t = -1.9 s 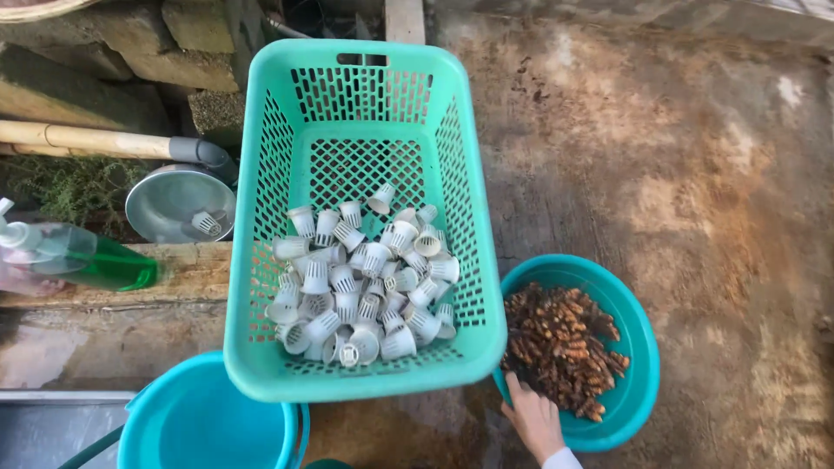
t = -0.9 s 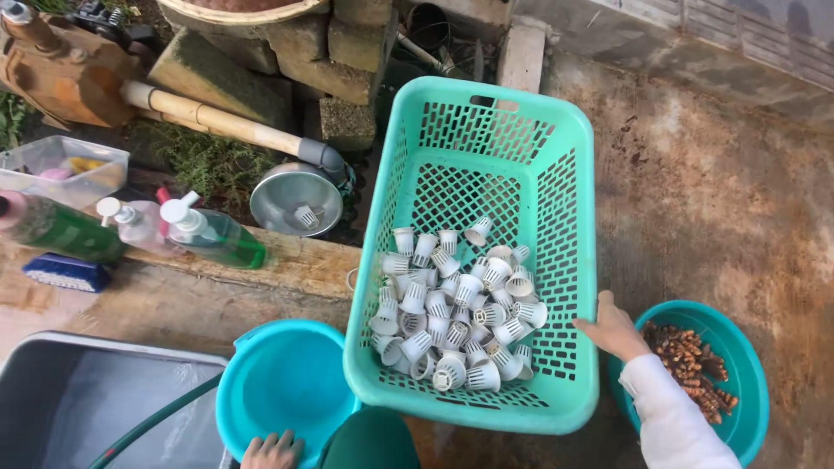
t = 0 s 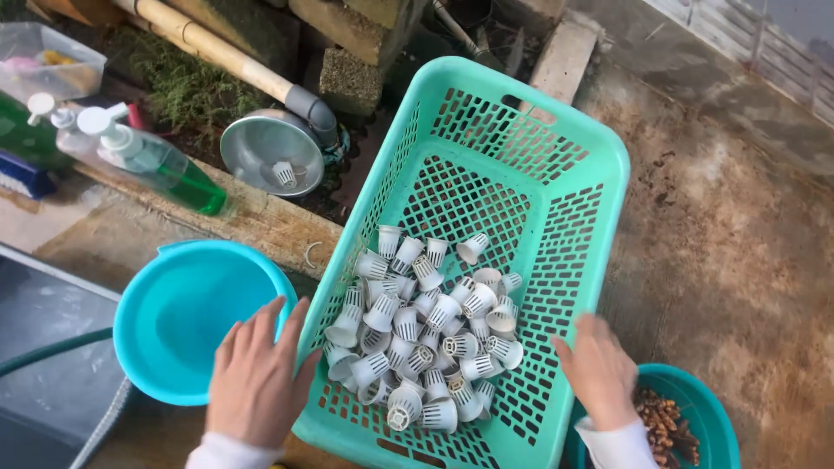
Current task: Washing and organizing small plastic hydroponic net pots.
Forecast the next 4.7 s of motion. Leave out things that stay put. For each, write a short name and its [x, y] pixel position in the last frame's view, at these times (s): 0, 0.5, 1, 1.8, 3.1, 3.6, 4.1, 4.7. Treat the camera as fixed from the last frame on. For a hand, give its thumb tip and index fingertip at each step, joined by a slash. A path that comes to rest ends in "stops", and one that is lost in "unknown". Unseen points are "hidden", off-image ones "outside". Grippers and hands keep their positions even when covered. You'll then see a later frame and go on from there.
stack of white net pots: hidden [467, 298] [443, 284] [403, 286] [372, 261] [387, 282] [395, 279] [405, 283]
left hand: [316, 353]/[301, 294] [320, 336]/[320, 300] [349, 300]/[329, 286] [435, 308]/[420, 272] [414, 285]/[399, 262] [429, 298]/[427, 280] [429, 299]/[423, 279] [435, 301]/[427, 284]
right hand: [551, 338]/[577, 320] [470, 314]/[480, 297] [487, 299]/[488, 295] [461, 335]/[476, 307] [493, 308]/[486, 294] [453, 325]/[444, 317] [446, 321]/[444, 309] [435, 328]/[438, 298]

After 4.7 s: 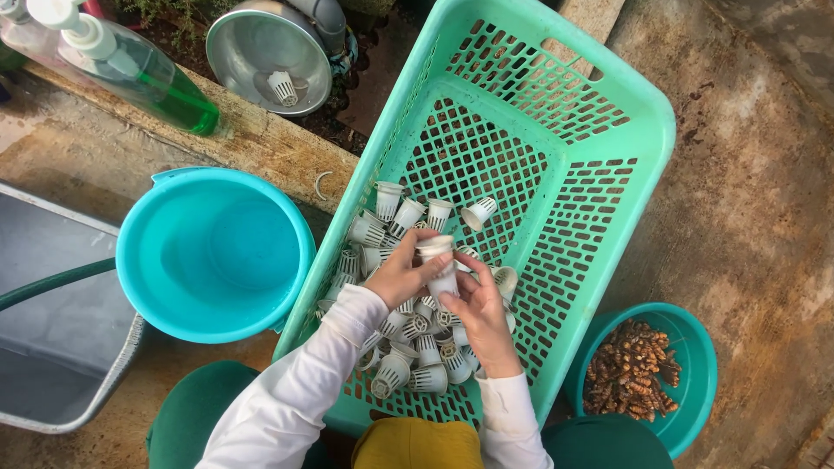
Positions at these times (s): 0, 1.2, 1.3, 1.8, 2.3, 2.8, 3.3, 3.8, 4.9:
stack of white net pots: [438, 264] [442, 262] [438, 264] [519, 215] [540, 211] stops
stack of white net pots: hidden hidden hidden hidden hidden [444, 261] [424, 238] [448, 279] [450, 259]
left hand: [449, 259]/[439, 236] [443, 254]/[440, 232] [436, 245]/[444, 238] [422, 230]/[409, 204] [421, 234]/[414, 209] [456, 285]/[444, 236] [443, 252]/[417, 211] [457, 306]/[447, 266] [459, 282]/[446, 223]
right hand: [449, 291]/[453, 256] [452, 280]/[465, 252] [457, 278]/[465, 245] [512, 212]/[540, 201] [516, 275]/[516, 272] [500, 254]/[492, 242] [504, 287]/[504, 278] [516, 278]/[521, 255] [520, 271]/[511, 262]

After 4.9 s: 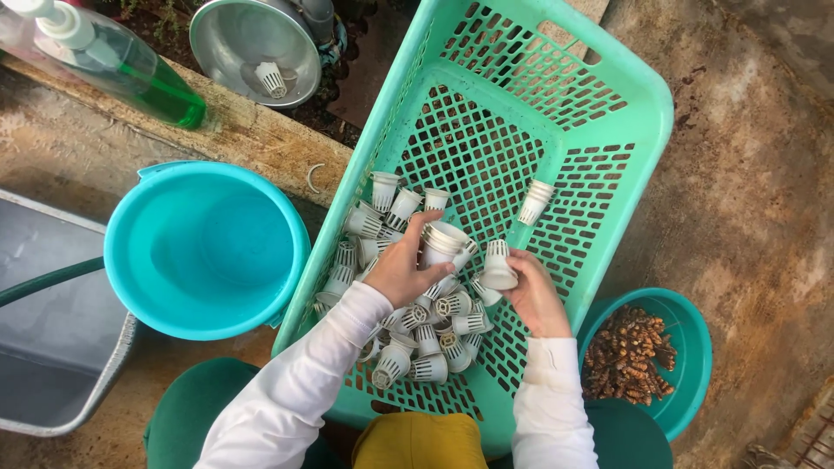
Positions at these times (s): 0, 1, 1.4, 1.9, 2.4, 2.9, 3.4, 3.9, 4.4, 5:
stack of white net pots: [442, 246] [491, 239] [513, 231] stops
tall stack of white net pots: hidden hidden hidden [460, 260] [433, 236] [445, 236] [450, 242] [466, 248] [443, 235] [452, 233]
left hand: [452, 270]/[437, 211] [468, 294]/[439, 224] [439, 249]/[427, 214] [461, 272]/[445, 243] [441, 243]/[420, 226] [446, 240]/[435, 211] [450, 239]/[437, 219] [462, 257]/[442, 241] [449, 238]/[442, 204] [462, 258]/[442, 212]
right hand: [513, 257]/[504, 248] [489, 247]/[500, 224] [499, 248]/[516, 228] [469, 277]/[480, 256] [473, 290]/[492, 256] [468, 286]/[484, 263] [498, 287]/[513, 245] [514, 274]/[494, 221] [429, 285]/[460, 267] [456, 263]/[469, 239]

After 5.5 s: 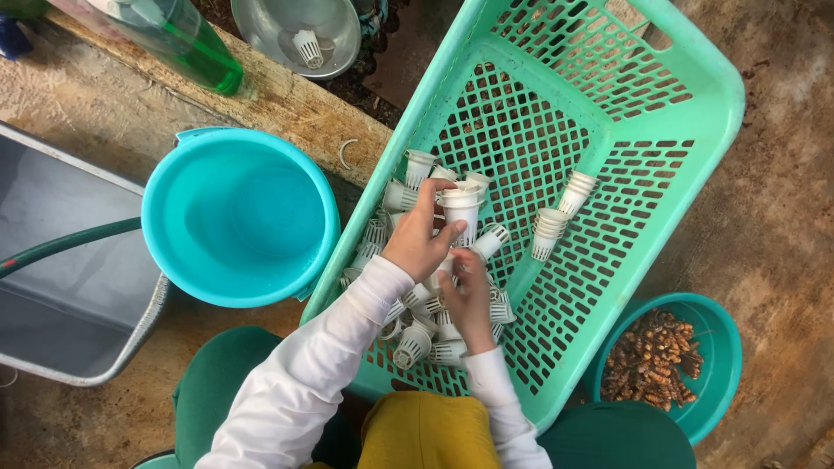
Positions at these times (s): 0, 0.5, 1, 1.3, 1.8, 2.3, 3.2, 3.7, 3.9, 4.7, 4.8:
tall stack of white net pots: [460, 214] [480, 225] [480, 222] [476, 231] [433, 185] [439, 193] [438, 183] [454, 205] [459, 203] [413, 181] [419, 184]
left hand: [462, 225]/[449, 188] [478, 233]/[466, 194] [483, 230]/[469, 192] [480, 233]/[467, 200] [455, 203]/[432, 157] [459, 209]/[440, 171] [457, 198]/[434, 154] [469, 220]/[444, 158] [476, 226]/[452, 161] [441, 203]/[407, 143] [446, 206]/[412, 148]
right hand: [438, 276]/[448, 256] [481, 272]/[507, 240] [485, 271]/[507, 244] [483, 267]/[505, 242] [475, 199]/[507, 189] [463, 263]/[475, 244] [460, 214]/[480, 195] [483, 244]/[491, 225] [479, 235]/[495, 212] [479, 253]/[497, 229] [501, 249]/[507, 230]

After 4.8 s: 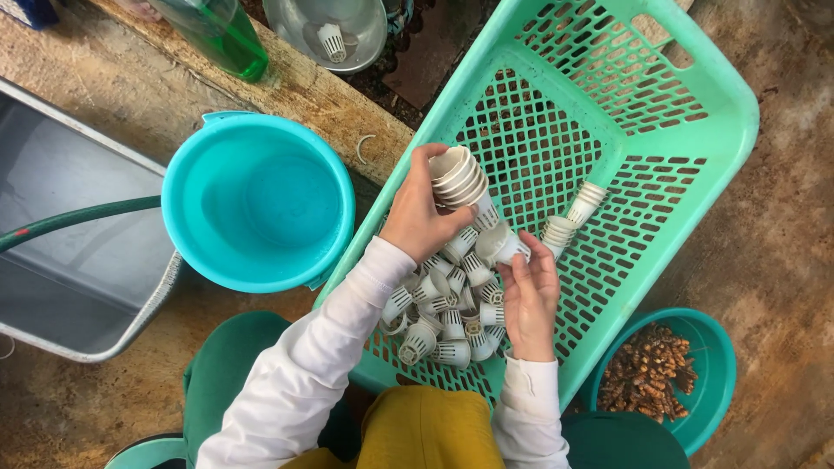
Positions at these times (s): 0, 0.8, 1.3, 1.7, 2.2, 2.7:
tall stack of white net pots: [463, 186] [458, 162] [464, 172] [507, 227] [591, 177] [581, 174]
left hand: [472, 209]/[442, 149] [481, 185]/[438, 119] [486, 193]/[445, 131] [509, 244]/[495, 194] [503, 215]/[481, 172] [464, 179]/[452, 142]
right hand: [518, 256]/[524, 237] [392, 261]/[401, 246] [520, 254]/[521, 234] [472, 271]/[502, 223] [562, 187]/[608, 171] [437, 272]/[442, 260]

